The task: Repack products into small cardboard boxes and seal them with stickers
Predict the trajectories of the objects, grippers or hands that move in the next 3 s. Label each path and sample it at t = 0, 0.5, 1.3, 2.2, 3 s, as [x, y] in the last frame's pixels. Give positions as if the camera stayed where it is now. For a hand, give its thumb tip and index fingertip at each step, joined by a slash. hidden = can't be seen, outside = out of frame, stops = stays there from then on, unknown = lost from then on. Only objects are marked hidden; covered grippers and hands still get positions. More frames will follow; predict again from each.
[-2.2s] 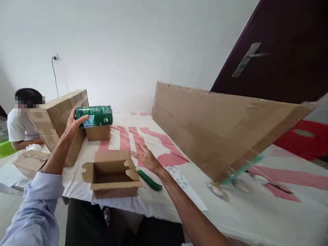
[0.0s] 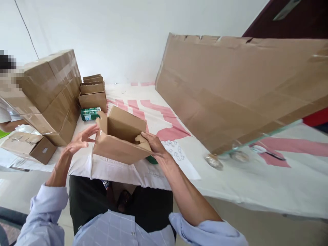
small open cardboard box: [121, 137] [114, 141] [115, 148] [117, 147] [121, 145]
left hand: [92, 141]/[97, 126] [106, 158]/[100, 128] [110, 165]/[111, 137] stops

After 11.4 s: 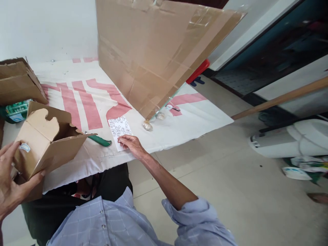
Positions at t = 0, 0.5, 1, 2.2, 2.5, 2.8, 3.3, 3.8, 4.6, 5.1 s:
small open cardboard box: hidden [86, 150] [39, 142] [40, 146] stops
small white sticker: [119, 139] [122, 147] [122, 148] [114, 158] [116, 159] [116, 160] [118, 158] [124, 140] hidden hidden
right hand: [119, 139]/[118, 141] [124, 144]/[121, 147] [123, 147]/[119, 149] [116, 162]/[110, 157] [115, 161]/[114, 161] [120, 158]/[114, 161] [120, 158]/[116, 161] [124, 141]/[124, 144] [118, 139]/[118, 142] [119, 139]/[116, 140]

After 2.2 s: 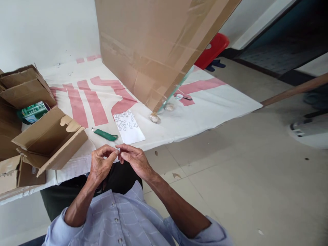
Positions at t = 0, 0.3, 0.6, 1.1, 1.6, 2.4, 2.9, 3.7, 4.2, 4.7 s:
small open cardboard box: [50, 141] [50, 141] [50, 141] [50, 141] [50, 141] [50, 141] [50, 141] [50, 141] [50, 141] [63, 144]
small white sticker: [118, 150] [120, 151] [121, 151] [123, 150] [129, 134] hidden hidden hidden hidden hidden
left hand: [121, 149]/[118, 157] [123, 151]/[121, 158] [123, 152]/[121, 158] [127, 151]/[123, 158] [131, 150]/[132, 147] [131, 152]/[130, 150] [131, 153]/[130, 150] [130, 164]/[130, 154] [52, 177]/[24, 164] [69, 171]/[42, 156]
right hand: [120, 153]/[115, 149] [119, 152]/[119, 153] [125, 149]/[119, 153] [125, 150]/[122, 153] [129, 134]/[130, 138] [124, 134]/[124, 137] [125, 133]/[122, 135] [123, 136]/[123, 138] [103, 131]/[100, 129] [85, 143]/[78, 146]

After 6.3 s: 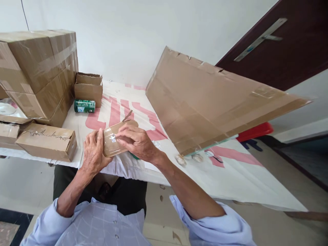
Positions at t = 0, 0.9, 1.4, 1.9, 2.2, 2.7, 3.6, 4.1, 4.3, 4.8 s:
small open cardboard box: [117, 138] [106, 126] stops
small white sticker: [113, 138] [126, 155] [134, 157] [142, 159] [146, 163] [151, 153] hidden hidden hidden hidden
left hand: [109, 153]/[103, 128] [124, 159]/[118, 155] [138, 157]/[135, 161] [149, 161]/[147, 164] [151, 165]/[150, 167] [148, 168]/[151, 166] [149, 169]/[149, 164] stops
right hand: [117, 138]/[114, 140] [132, 157]/[130, 158] [141, 160]/[139, 161] [146, 162]/[144, 164] [153, 163]/[149, 166] [153, 153]/[152, 154] [151, 153]/[147, 155] [152, 152]/[149, 152] [155, 147]/[153, 147] [168, 135]/[167, 141]

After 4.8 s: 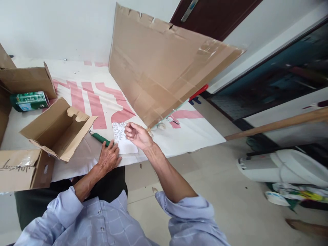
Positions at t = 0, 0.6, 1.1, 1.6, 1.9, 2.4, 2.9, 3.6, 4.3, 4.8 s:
small open cardboard box: [59, 129] [59, 129] [67, 135] [86, 133] [85, 133] [87, 132] [89, 131] [74, 125] [77, 126] [83, 131]
small white sticker: hidden hidden [69, 143] [69, 143] [69, 143] [76, 140] [81, 136] [122, 138] hidden hidden
left hand: [119, 157]/[119, 152] [112, 168]/[112, 166] [74, 174]/[64, 164] [77, 156]/[54, 135] [80, 155]/[57, 133] [82, 152]/[63, 131] [81, 153]/[63, 129] [77, 150]/[55, 125] [78, 151]/[55, 125] [76, 154]/[52, 131]
right hand: [127, 121]/[128, 127] [67, 150]/[70, 149] [66, 142]/[77, 144] [90, 130]/[90, 125] [78, 137]/[69, 139] [76, 135]/[82, 141] [84, 130]/[85, 137] [124, 140]/[121, 142] [123, 141]/[120, 141] [119, 127]/[117, 129]

